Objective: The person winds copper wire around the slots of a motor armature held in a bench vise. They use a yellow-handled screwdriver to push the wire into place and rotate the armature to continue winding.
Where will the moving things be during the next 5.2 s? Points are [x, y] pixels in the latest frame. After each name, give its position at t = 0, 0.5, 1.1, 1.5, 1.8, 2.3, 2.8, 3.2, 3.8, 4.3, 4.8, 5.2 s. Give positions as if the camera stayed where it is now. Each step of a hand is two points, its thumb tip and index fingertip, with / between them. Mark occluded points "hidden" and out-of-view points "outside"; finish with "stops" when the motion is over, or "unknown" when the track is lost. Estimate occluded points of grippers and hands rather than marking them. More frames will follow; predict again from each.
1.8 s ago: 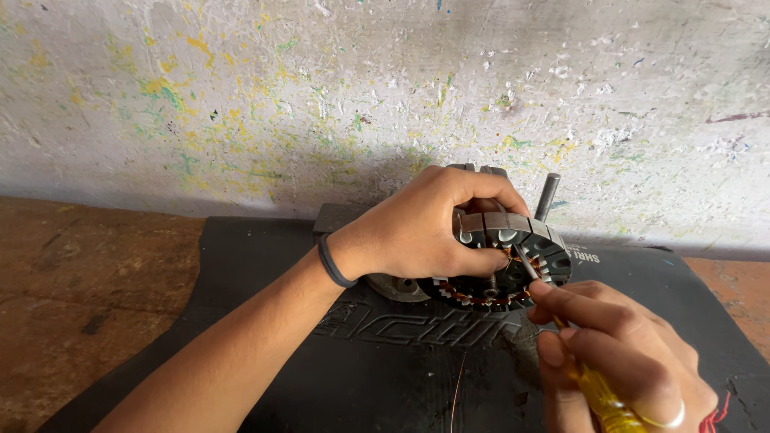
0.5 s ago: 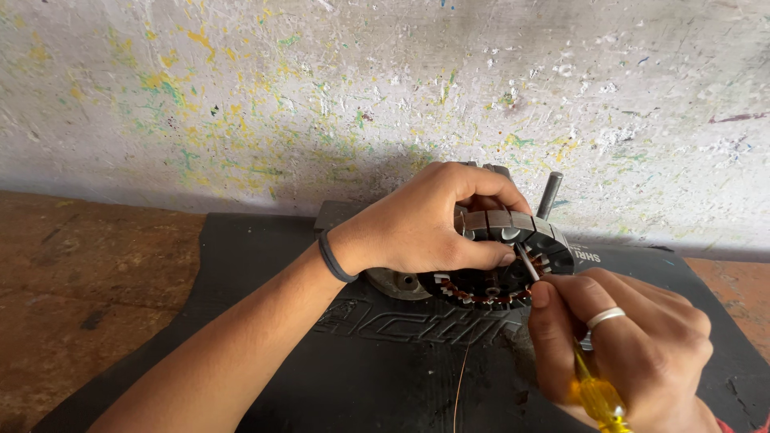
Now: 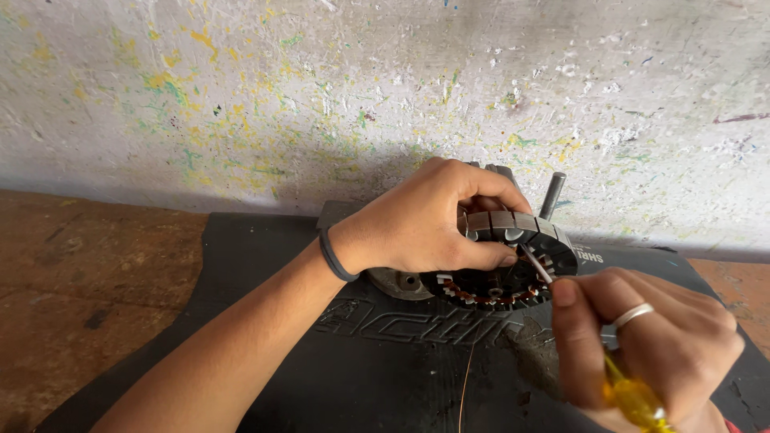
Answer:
yellow-handled screwdriver: [598, 343] [701, 245] [632, 290] [595, 298] stops
copper wire: [467, 379] [467, 379] [467, 379] [467, 379] [479, 363] [524, 289] [513, 279] [510, 258] [537, 357] [536, 356] [529, 356] [512, 352]
left hand: [513, 262]/[526, 225] [517, 261]/[525, 225] [505, 266]/[535, 201] [488, 254]/[544, 212] [480, 252]/[539, 257] [461, 249]/[494, 277] [494, 277]/[485, 264] [496, 257]/[496, 227] [502, 228]/[510, 222] [500, 239]/[518, 237] [465, 235]/[511, 209] [459, 249]/[501, 214]
right hand: [576, 273]/[580, 304] [670, 193]/[680, 193] [600, 282]/[634, 287] [575, 274]/[580, 258] [517, 322]/[495, 287] [572, 299]/[560, 301] [539, 296]/[553, 284] [527, 275]/[532, 234] [545, 259]/[562, 253] [558, 256]/[558, 264] [549, 248]/[560, 237] [539, 258]/[553, 241]

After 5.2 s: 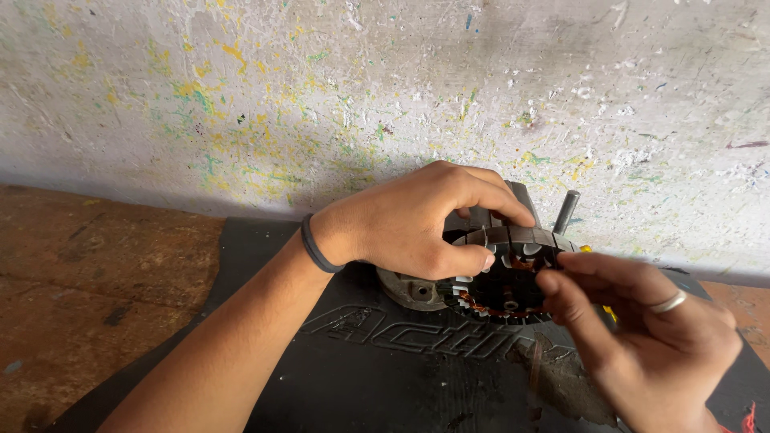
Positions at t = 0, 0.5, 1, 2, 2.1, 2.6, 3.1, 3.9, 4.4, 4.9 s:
copper wire: [532, 364] [537, 368] [532, 370] [539, 389] [540, 391] [517, 313] [528, 338] [496, 357] stops
left hand: [482, 263]/[522, 231] [487, 270]/[512, 235] [519, 287]/[537, 240] [521, 275]/[548, 229] [521, 276]/[548, 233] [524, 286]/[554, 233] [528, 276]/[555, 239] [517, 274]/[526, 225] [497, 272]/[489, 248] [501, 271]/[486, 254]
right hand: [558, 276]/[572, 259] [557, 272]/[565, 254] [552, 275]/[560, 255] [542, 297]/[546, 283] [544, 304]/[545, 290] [511, 366]/[545, 376] [510, 432]/outside [638, 227]/[645, 230] [587, 316]/[610, 316] [581, 313]/[603, 308]

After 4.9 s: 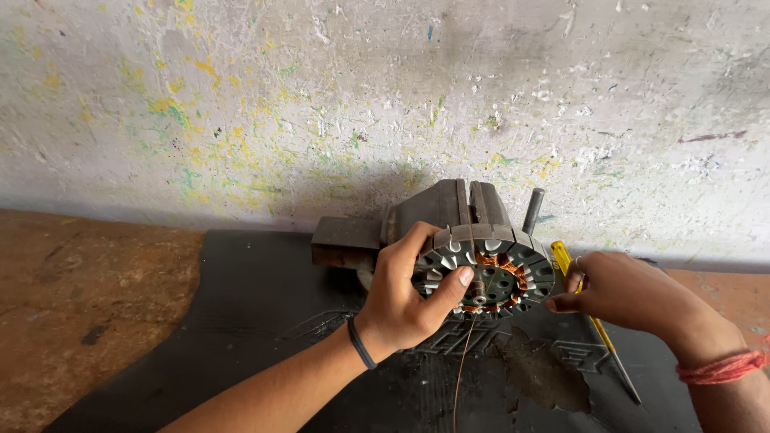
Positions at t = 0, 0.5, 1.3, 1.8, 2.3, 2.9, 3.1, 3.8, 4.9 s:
yellow-handled screwdriver: [596, 321] [596, 321] [590, 318] [585, 312] [592, 313] [669, 225] [647, 265] [598, 257] [579, 240]
right hand: [553, 304]/[574, 297] [550, 304]/[571, 302] [562, 308]/[589, 309] [576, 316]/[604, 319] [591, 318]/[599, 322] [705, 219]/[675, 208] [703, 283]/[679, 255] [606, 262]/[592, 250] [587, 242]/[589, 237]

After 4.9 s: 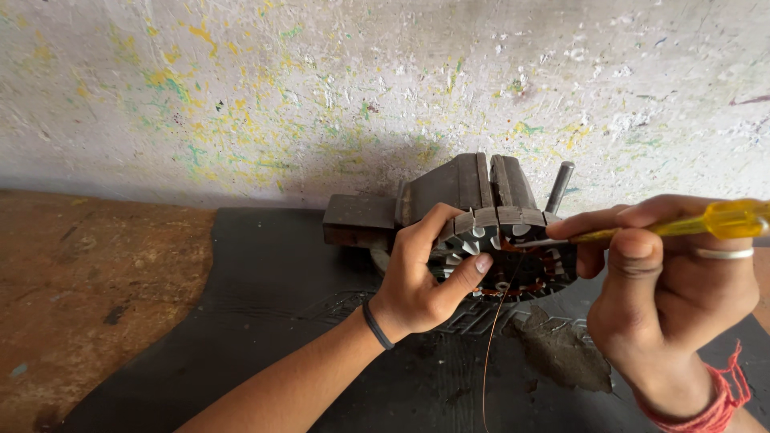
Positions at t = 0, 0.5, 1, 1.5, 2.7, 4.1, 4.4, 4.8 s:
yellow-handled screwdriver: [650, 231] [660, 232] [655, 330] [627, 366] [654, 291] [603, 309] stops
copper wire: [488, 346] [488, 346] [488, 346] [488, 346] [488, 346] [520, 328] [534, 259] [531, 281]
left hand: [486, 258]/[477, 241] [487, 256]/[477, 239] [487, 258]/[476, 239] [507, 242]/[522, 169] [523, 253]/[554, 195] [457, 315]/[509, 284] [490, 296]/[507, 241] [506, 262]/[501, 253]
right hand: [633, 225]/[634, 217] [640, 234]/[638, 228] [644, 329]/[680, 303] [601, 333]/[630, 326] [644, 295]/[648, 297] [517, 350]/[527, 357] [567, 250]/[557, 246] [537, 293]/[531, 301]

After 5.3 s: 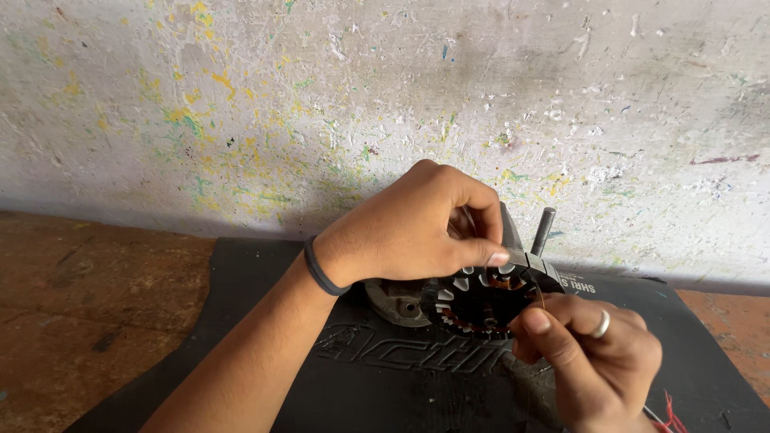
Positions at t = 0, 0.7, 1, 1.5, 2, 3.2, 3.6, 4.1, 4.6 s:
copper wire: [535, 286] [509, 277] [512, 284] [520, 284] [521, 287] [510, 294] [507, 301] [503, 306] [494, 323]
left hand: [501, 260]/[487, 253] [473, 253]/[497, 249] [471, 277]/[489, 260] [496, 298]/[498, 252] [488, 292]/[502, 256] [470, 301]/[468, 273] [487, 297]/[508, 255] [484, 303]/[478, 272] [502, 296]/[518, 257]
right hand: [533, 310]/[521, 327] [537, 286]/[536, 286] [540, 280]/[540, 282] [545, 275]/[549, 280] [545, 280]/[548, 293] [524, 299]/[532, 307] [505, 318]/[509, 321] [490, 344]/[497, 351] outside

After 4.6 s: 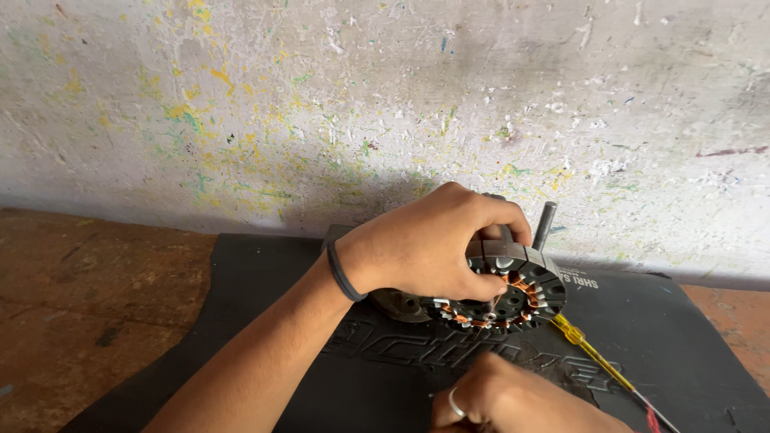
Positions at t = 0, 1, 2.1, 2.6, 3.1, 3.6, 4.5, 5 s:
yellow-handled screwdriver: [609, 367] [616, 355] [619, 215] [601, 247] [594, 231] [640, 298] [611, 298] [612, 305]
copper wire: [493, 315] [490, 345] stops
left hand: [501, 288]/[517, 248] [497, 284]/[483, 223] [498, 284]/[481, 217] [496, 286]/[480, 210] [493, 281]/[482, 220] [504, 291]/[487, 214] stops
right hand: [448, 429]/outside [584, 328]/[587, 330] [672, 190]/[677, 167] [608, 235]/[591, 246] [567, 234]/[566, 231] [628, 284]/[622, 275] [580, 291]/[587, 279] [581, 288]/[584, 286]

